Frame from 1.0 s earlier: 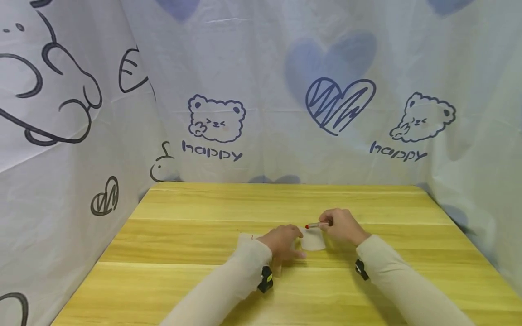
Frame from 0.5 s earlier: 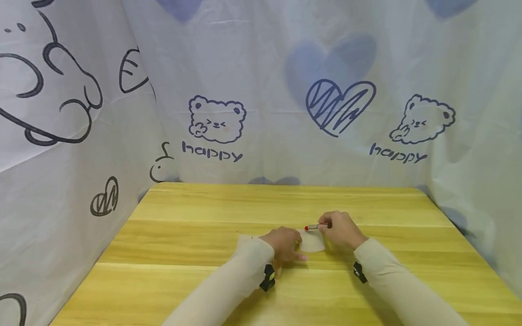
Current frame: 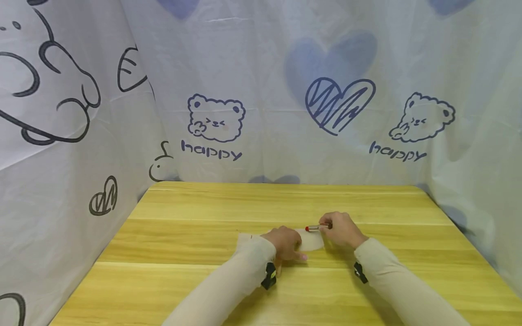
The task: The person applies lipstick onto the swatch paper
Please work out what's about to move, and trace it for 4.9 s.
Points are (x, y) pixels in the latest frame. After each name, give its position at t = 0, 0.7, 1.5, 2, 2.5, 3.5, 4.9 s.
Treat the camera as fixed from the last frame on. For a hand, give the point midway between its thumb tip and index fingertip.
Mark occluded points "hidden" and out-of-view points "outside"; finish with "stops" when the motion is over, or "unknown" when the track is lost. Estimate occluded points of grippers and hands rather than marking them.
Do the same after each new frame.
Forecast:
red lipstick in silver tube: (318, 227) (319, 228) (320, 231) (321, 234) (322, 238) (324, 242) (318, 218)
left hand: (300, 249) (300, 249) (300, 248) (300, 248) (300, 249) (300, 249) (293, 229)
right hand: (314, 223) (315, 224) (317, 227) (317, 230) (318, 234) (320, 237) (315, 217)

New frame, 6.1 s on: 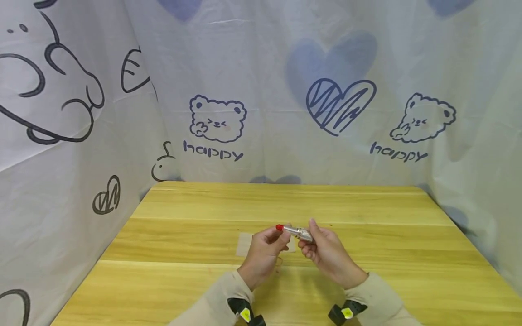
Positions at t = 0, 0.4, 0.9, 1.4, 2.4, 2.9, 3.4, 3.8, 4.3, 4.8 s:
clear lipstick cap: (278, 266) (278, 266) (278, 266) (278, 266) (278, 266) (278, 266) (278, 266) (275, 265) (275, 262) (271, 251)
left hand: (289, 225) (288, 225) (284, 224) (282, 224) (279, 226) (281, 231) (278, 254) (277, 264) (276, 263) (275, 251)
right hand: (301, 224) (298, 225) (291, 226) (291, 226) (288, 233) (296, 235) (302, 235) (302, 234) (303, 234) (297, 240)

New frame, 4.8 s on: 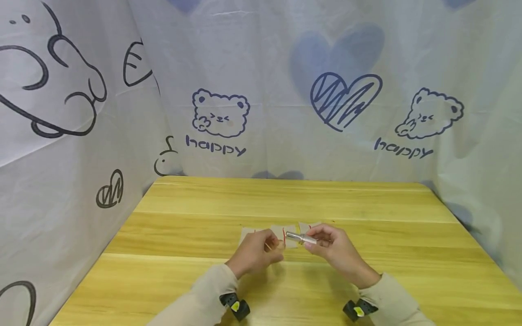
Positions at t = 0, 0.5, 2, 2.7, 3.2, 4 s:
red lipstick in silver tube: (302, 237) (299, 243) (294, 248) (304, 244) (327, 229) (344, 235)
clear lipstick cap: (275, 247) (273, 247) (284, 247) (299, 236) (329, 221) (345, 228)
left hand: (278, 247) (276, 245) (284, 246) (279, 233) (254, 237) (249, 250)
right hand: (300, 236) (298, 241) (294, 243) (300, 240) (319, 227) (335, 232)

